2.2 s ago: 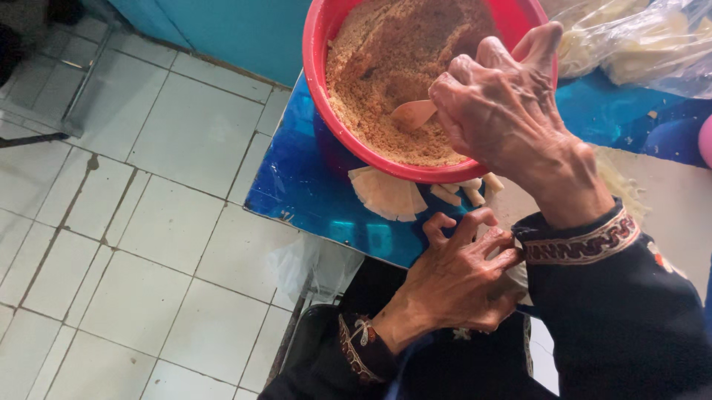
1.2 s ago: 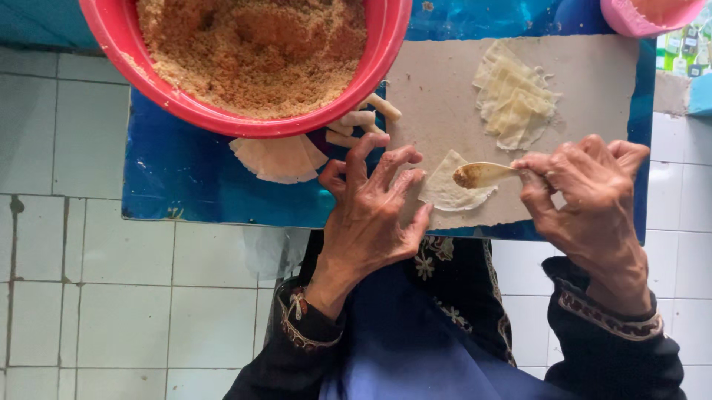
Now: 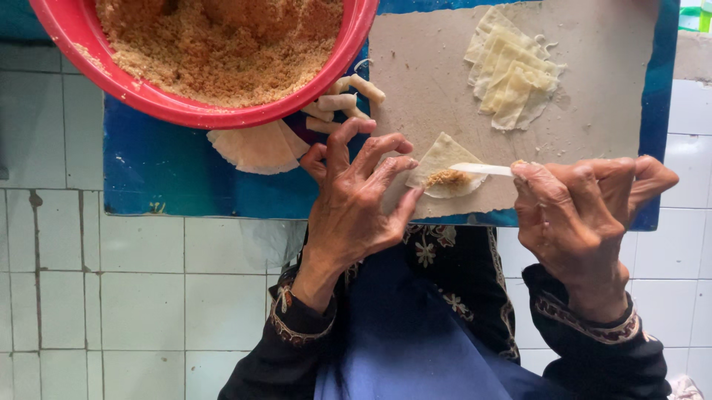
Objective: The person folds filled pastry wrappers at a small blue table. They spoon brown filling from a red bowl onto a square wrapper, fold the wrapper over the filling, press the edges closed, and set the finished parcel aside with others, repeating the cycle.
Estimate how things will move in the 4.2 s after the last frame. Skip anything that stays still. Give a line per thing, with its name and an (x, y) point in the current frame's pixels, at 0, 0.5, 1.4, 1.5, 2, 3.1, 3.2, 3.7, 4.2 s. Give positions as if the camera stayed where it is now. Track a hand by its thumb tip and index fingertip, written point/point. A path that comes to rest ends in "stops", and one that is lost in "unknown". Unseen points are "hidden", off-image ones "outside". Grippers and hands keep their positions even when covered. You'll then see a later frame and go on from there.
white plastic spoon: (485, 169) (268, 42) (274, 53) stops
pale pastry wrapper: (445, 170) (438, 180) (444, 171) (445, 172) (444, 171) (441, 163) (441, 162) (439, 156) (441, 154)
left hand: (415, 196)/(410, 170) (411, 189)/(404, 164) (408, 188)/(407, 186) (413, 187)/(410, 183) (425, 188)/(428, 174) (417, 187)/(433, 172) (425, 185)/(433, 174) (420, 178)/(434, 164) (425, 183)/(438, 168)
right hand: (529, 184)/(522, 168) (357, 50)/(319, 31) (480, 172)/(489, 168) (480, 173)/(489, 167) (468, 184)/(466, 171) (448, 193)/(448, 175) (451, 190)/(449, 172) (455, 177)/(447, 167) (452, 183)/(451, 163)

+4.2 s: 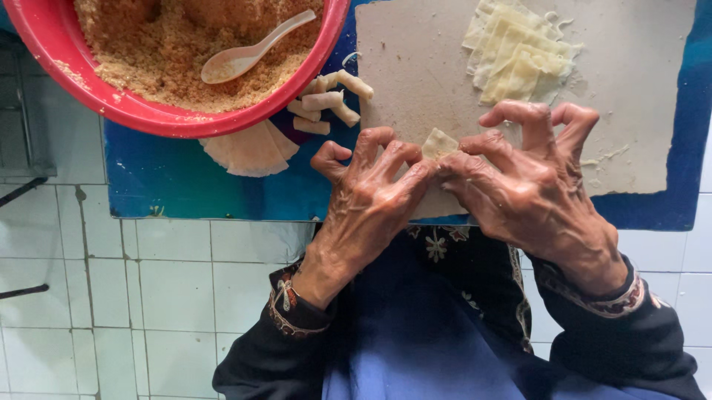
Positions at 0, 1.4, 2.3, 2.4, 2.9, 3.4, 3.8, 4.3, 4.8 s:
pale pastry wrapper: (438, 150) (439, 144) (427, 146) (427, 142) (435, 115) (377, 99) (355, 83) stops
pale pastry wrapper: hidden hidden hidden hidden hidden hidden hidden (527, 73) (622, 20)
left hand: (422, 181)/(434, 165) (423, 169)/(430, 153) (423, 153)/(422, 117) (410, 152)/(409, 102) (363, 133)/(336, 102) (324, 134)/(287, 121) (341, 139)/(302, 129) (475, 152)/(487, 107) (491, 143)/(499, 94)
right hand: (452, 180)/(449, 159) (446, 164)/(451, 147) (447, 161)/(447, 137) (440, 166)/(449, 130) (438, 134)/(449, 83) (389, 103)/(387, 90) (492, 113)/(492, 102) (548, 83)/(556, 76) outside

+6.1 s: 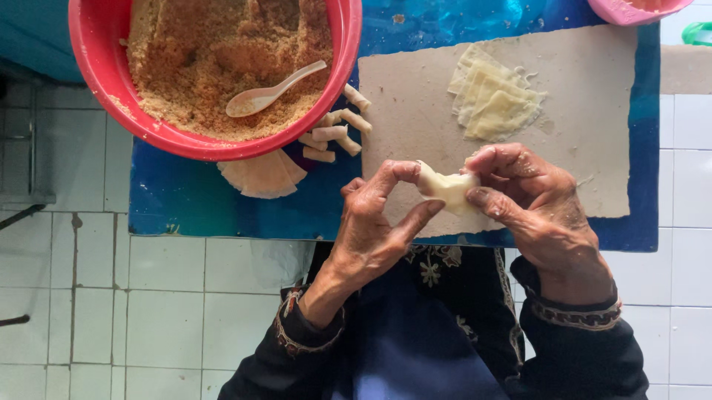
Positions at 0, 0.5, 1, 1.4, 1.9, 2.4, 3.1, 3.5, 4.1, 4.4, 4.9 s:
white plastic spoon: (274, 92) (274, 92) (274, 92) (274, 92) (274, 92) (274, 92) (274, 92) (274, 92) (265, 71) (249, 54) (255, 51)
pale pastry wrapper: (449, 189) (440, 172) (426, 134) (434, 134) (415, 198) (418, 204) (423, 201) (418, 194) (414, 189) (410, 197) (412, 189)
left hand: (436, 206)/(421, 179) (420, 186)/(414, 161) (415, 151)/(407, 137) (416, 142)/(412, 132) (381, 215)/(391, 201) (393, 218)/(391, 205) (403, 214)/(396, 201) (404, 202)/(396, 194) stops
right hand: (475, 196)/(475, 166) (458, 183)/(467, 154) (445, 141)/(444, 121) (457, 145)/(452, 134) (438, 236)/(421, 223) (449, 220)/(434, 212) (469, 216)/(462, 206) (361, 86)/(358, 75) (293, 58)/(297, 48) (274, 37)/(276, 22) (286, 21)/(290, 20)

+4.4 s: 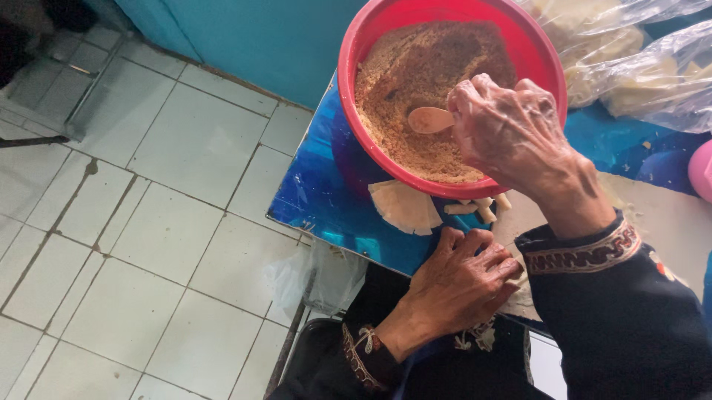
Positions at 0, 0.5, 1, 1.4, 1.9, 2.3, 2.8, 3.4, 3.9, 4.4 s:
white plastic spoon: (438, 120) (460, 125) (567, 264) (547, 296) (544, 292) (540, 293) (544, 299) (542, 298) (558, 313) (549, 311)
pale pastry wrapper: (522, 284) (522, 278) (520, 289) (507, 289) stops
left hand: (513, 291)/(511, 270) (511, 286)/(509, 273) (506, 292)/(506, 274) (505, 292)/(503, 276) (498, 292)/(504, 273) (497, 290)/(506, 274) (493, 301)/(508, 272) (491, 307)/(509, 274) (491, 333)/(523, 294) (490, 336)/(520, 294)
right hand: (459, 115)/(462, 105) (493, 114)/(486, 112) (595, 270)/(592, 256) (561, 305)/(576, 299) (563, 307)/(576, 304) (564, 309)/(577, 306) (566, 313)/(577, 314) (565, 312)/(578, 314) (585, 327)/(587, 322) (571, 323)/(576, 321)

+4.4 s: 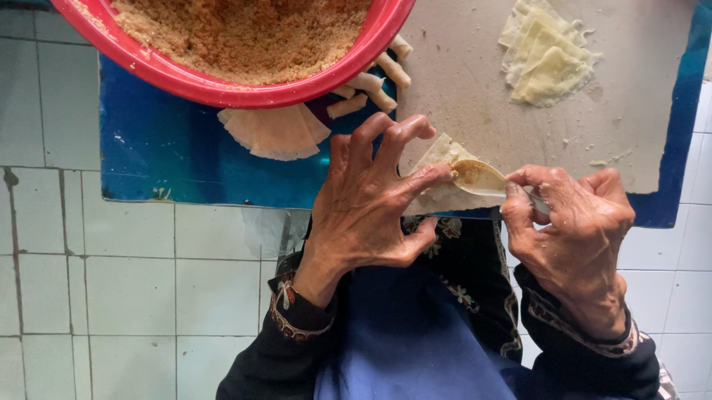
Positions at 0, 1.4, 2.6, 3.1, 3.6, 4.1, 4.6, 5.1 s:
white plastic spoon: (491, 181) (321, 12) stops
pale pastry wrapper: (445, 169) (438, 169) (434, 171) (437, 173) (439, 162) (437, 159) stops
left hand: (425, 230)/(445, 175) (397, 186)/(385, 166) (404, 190)/(398, 178) (404, 187)/(400, 176) (423, 183)/(424, 168) (427, 190)/(430, 180) (413, 190)/(426, 174) (422, 179)/(434, 159)
right hand: (513, 188)/(516, 185) (475, 173)/(486, 164) (465, 177)/(478, 164) (468, 186)/(479, 177) (453, 186)/(456, 175) (451, 187)/(442, 179) (440, 197)/(440, 175) (444, 173)/(448, 159)

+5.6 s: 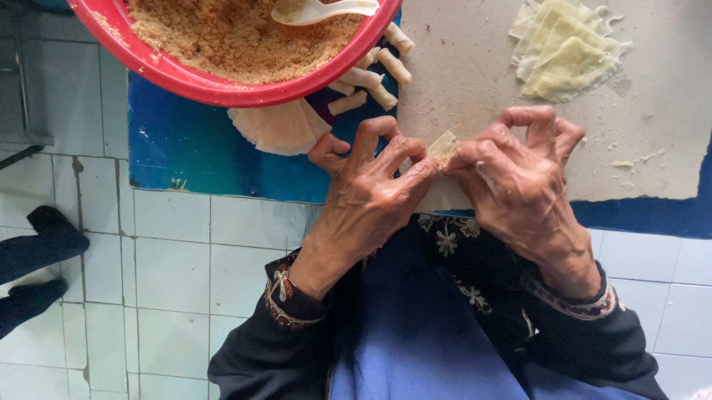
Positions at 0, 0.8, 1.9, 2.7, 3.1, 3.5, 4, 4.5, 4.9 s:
pale pastry wrapper: (443, 152) (446, 149) (448, 145) (450, 142) (451, 141) (446, 120) (425, 75) hidden hidden
left hand: (421, 178)/(436, 162) (432, 170)/(435, 153) (416, 171)/(438, 144) (414, 161)/(441, 135) (433, 155)/(440, 126) (408, 136)/(397, 91) (372, 134)/(347, 107) (411, 147)/(380, 116) (506, 142)/(523, 94)
right hand: (451, 169)/(452, 158) (462, 165)/(459, 154) (458, 159)/(460, 155) (465, 152)/(469, 144) (462, 154)/(461, 138) (448, 147)/(462, 105) (420, 87)/(430, 61) (556, 104)/(564, 94) (556, 90)/(572, 87)

